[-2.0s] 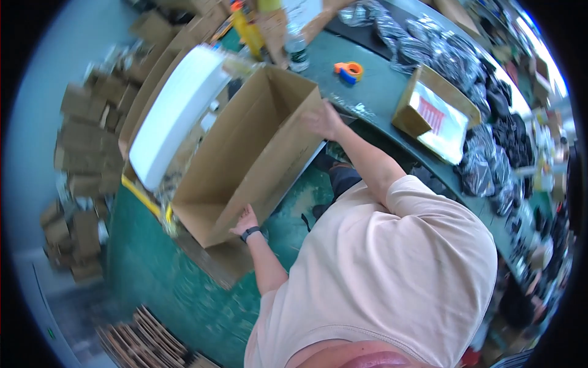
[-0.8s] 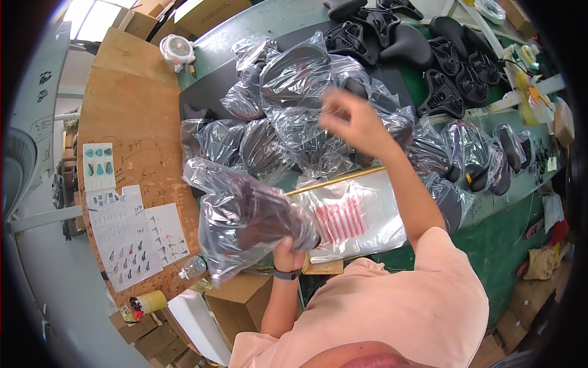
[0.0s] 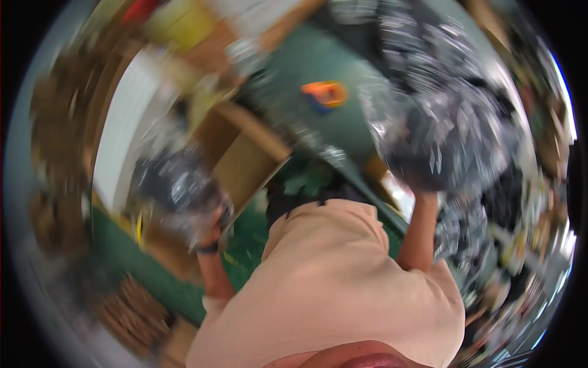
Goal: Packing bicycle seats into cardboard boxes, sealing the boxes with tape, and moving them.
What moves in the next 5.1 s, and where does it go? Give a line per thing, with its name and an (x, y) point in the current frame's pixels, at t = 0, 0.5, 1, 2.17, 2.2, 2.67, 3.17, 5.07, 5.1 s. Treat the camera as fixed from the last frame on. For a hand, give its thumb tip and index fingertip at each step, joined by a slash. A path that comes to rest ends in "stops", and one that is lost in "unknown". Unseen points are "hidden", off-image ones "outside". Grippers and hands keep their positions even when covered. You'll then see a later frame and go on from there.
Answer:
bagged black bicycle seat: (176, 189) (201, 214) (204, 215) hidden hidden hidden hidden hidden hidden
bagged black bicycle seat: (446, 138) (204, 198) (204, 189) hidden hidden hidden hidden hidden hidden
bagged black bicycle seat: hidden hidden hidden (463, 99) (457, 94) (381, 114) (180, 192) hidden hidden
bagged black bicycle seat: hidden hidden hidden (485, 125) (485, 125) (449, 109) (458, 73) hidden hidden
left hand: (218, 209)/(208, 190) (216, 223)/(215, 225) (209, 219)/(208, 217) (465, 144)/(453, 121) (461, 142)/(449, 120) (394, 163)/(382, 140) (220, 221)/(209, 198) (306, 156)/(305, 139) (323, 159)/(323, 142)
right hand: (405, 164)/(411, 149) (214, 177)/(209, 176) (214, 200)/(211, 199) (464, 158)/(476, 142) (465, 164)/(473, 143) (459, 115)/(458, 112) (464, 96)/(462, 98) (389, 170)/(397, 151) (405, 174)/(414, 158)

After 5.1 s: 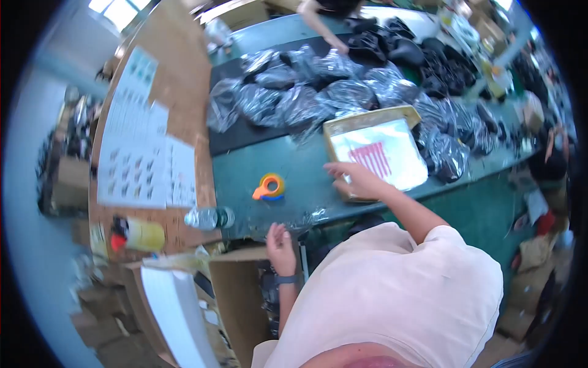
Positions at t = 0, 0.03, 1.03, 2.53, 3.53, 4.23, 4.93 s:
black bicycle seat: (431, 79) (431, 79) (431, 79) (437, 83) (398, 130) (408, 130) (370, 68)
clear plastic bag: hidden hidden hidden (375, 153) (375, 158) (364, 109) (340, 63)
left hand: (287, 232)/(277, 223) (298, 224)/(288, 213) (360, 183)/(358, 171) (403, 158)/(397, 157) (393, 166)/(397, 162) (405, 101)/(404, 95) (357, 76)/(355, 73)
right hand: (341, 183)/(331, 166) (356, 170)/(349, 153) (408, 97)/(403, 81) (422, 85)/(428, 95) (422, 148)/(406, 154) (420, 156)/(415, 121) (380, 95)/(373, 84)

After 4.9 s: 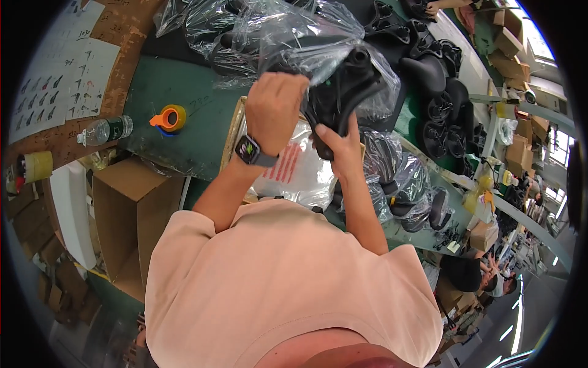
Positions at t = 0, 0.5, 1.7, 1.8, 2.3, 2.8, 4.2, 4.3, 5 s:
black bicycle seat: (338, 87) (260, 22) hidden hidden hidden hidden hidden hidden hidden
stack of clear plastic bags with red print: hidden hidden (277, 184) (279, 181) (395, 104) (398, 22) hidden hidden hidden
bagged black bicycle seat: hidden hidden hidden hidden hidden hidden (347, 83) (290, 46) hidden
bagged black bicycle seat: (366, 202) (366, 202) (366, 202) (366, 202) (366, 202) (366, 202) (366, 202) (366, 202) (393, 177)
left hand: (304, 87)/(304, 81) outside (242, 178)/(242, 168) (243, 180)/(243, 171) (295, 185)/(299, 181) (325, 177)/(323, 174) (336, 134)/(333, 116) (284, 89)/(287, 84) (357, 175)/(356, 133)
right hand: (318, 128)/(334, 100) (302, 144)/(300, 129) (315, 148)/(317, 142) (310, 152)/(310, 146) (428, 96)/(425, 81) (405, 37)/(407, 32) (358, 214)/(354, 212) (354, 214)/(338, 215) (367, 202)/(377, 190)

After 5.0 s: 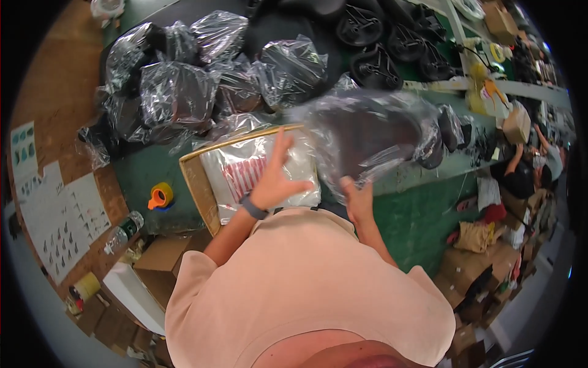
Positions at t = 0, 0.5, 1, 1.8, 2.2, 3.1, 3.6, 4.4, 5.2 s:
bagged black bicycle seat: (292, 69) (292, 69) (292, 69) (185, 70) (87, 166) hidden hidden hidden hidden
bagged black bicycle seat: (363, 136) (100, 125) hidden hidden hidden hidden hidden hidden hidden
bagged black bicycle seat: (342, 118) (342, 112) (150, 89) hidden hidden hidden hidden hidden hidden
bagged black bicycle seat: (428, 145) (428, 145) (428, 145) (428, 145) (428, 145) (382, 107) (172, 118) hidden hidden
bagged black bicycle seat: (450, 127) (450, 127) (450, 127) (450, 127) (450, 127) (450, 127) (434, 125) hidden hidden
black bicycle seat: (375, 68) (375, 68) (375, 68) (375, 68) (375, 68) (375, 68) (375, 68) (377, 74) (356, 151)
left hand: (298, 170)/(276, 129) (118, 127)/(125, 119) (170, 125)/(179, 104) (183, 117)/(133, 116) (93, 158)/(96, 156) (391, 157)/(386, 146) (170, 168)/(179, 153) (246, 170)/(246, 166) (290, 175)/(289, 172)
right hand: (343, 180)/(353, 160) (339, 139)/(359, 128) (306, 90)/(323, 70) (186, 77)/(193, 29) (375, 123)/(389, 120) (413, 159)/(425, 154) (421, 138)/(418, 137) (378, 59)/(396, 64) (343, 173)/(370, 161)

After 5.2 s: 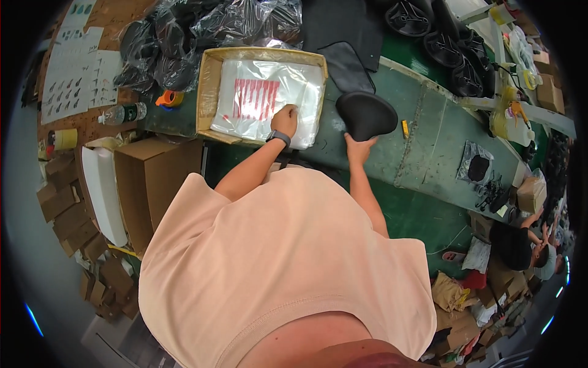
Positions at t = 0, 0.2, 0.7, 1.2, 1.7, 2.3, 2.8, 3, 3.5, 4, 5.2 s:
black bicycle seat: (367, 115) (371, 116) (339, 144) (260, 80) (220, 63) (247, 31) (150, 26) (148, 39) (152, 51) (152, 51) hidden
clear plastic bag: (266, 99) (266, 99) (272, 97) (239, 100) (201, 100) (194, 26) (150, 26) (148, 39) (152, 51) (152, 51) hidden
black bicycle seat: (409, 17) (409, 17) (409, 17) (409, 17) (409, 17) (409, 17) (409, 17) (426, 27) (395, 57) (351, 136) (243, 60)
clear plastic bag: hidden hidden hidden hidden hidden hidden hidden hidden hidden (269, 97) (209, 99)
left hand: (294, 109)/(295, 108) (288, 104)/(288, 108) (309, 104)/(308, 103) (259, 105)/(264, 102) (172, 89)/(179, 89) (199, 65)/(178, 39) (139, 51)/(140, 49) (147, 52)/(152, 50) (208, 49)/(202, 42) (306, 110)/(302, 109) (177, 99)/(178, 97)
right hand: (347, 134)/(378, 136) (360, 137)/(361, 134) (334, 181)/(330, 157) (270, 108)/(260, 104) (218, 122)/(226, 93) (243, 60)/(258, 56) outside (419, 9)/(438, 11) (423, 74)/(409, 64) (333, 155)/(345, 156) (231, 115)/(229, 93)

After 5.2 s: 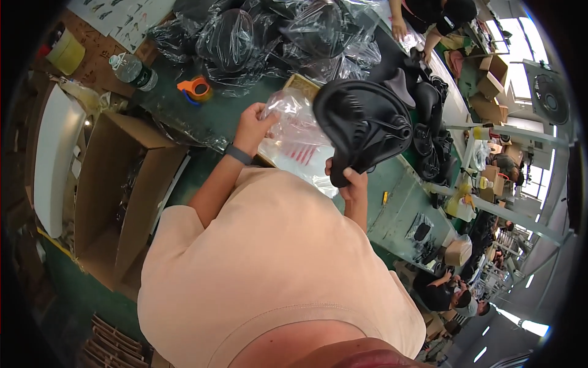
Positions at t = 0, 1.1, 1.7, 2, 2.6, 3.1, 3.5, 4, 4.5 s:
black bicycle seat: (360, 124) (344, 135) (341, 128) (306, 126) (313, 29) (300, 4) (300, 4) hidden hidden
clear plastic bag: (294, 129) (337, 76) (327, 102) (313, 120) (313, 29) (300, 4) (300, 4) hidden hidden
black bicycle seat: (397, 86) (397, 86) (397, 86) (397, 86) (397, 86) (397, 86) (394, 130) (345, 203) (349, 213)
left hand: (275, 112)/(277, 111) (353, 104)/(360, 100) (312, 116)/(314, 110) (363, 154)/(372, 149) (307, 55)/(312, 47) (274, 24)/(256, 9) (341, 165)/(337, 160) (322, 164)/(320, 164) (331, 162)/(326, 161)
right hand: (352, 168)/(344, 145) (359, 182)/(369, 142) (331, 154)/(351, 140) (316, 163)/(321, 141) (333, 135)/(340, 104) (401, 105)/(397, 113) (401, 141)/(408, 148) (340, 185)/(363, 182) (349, 226)/(369, 222)

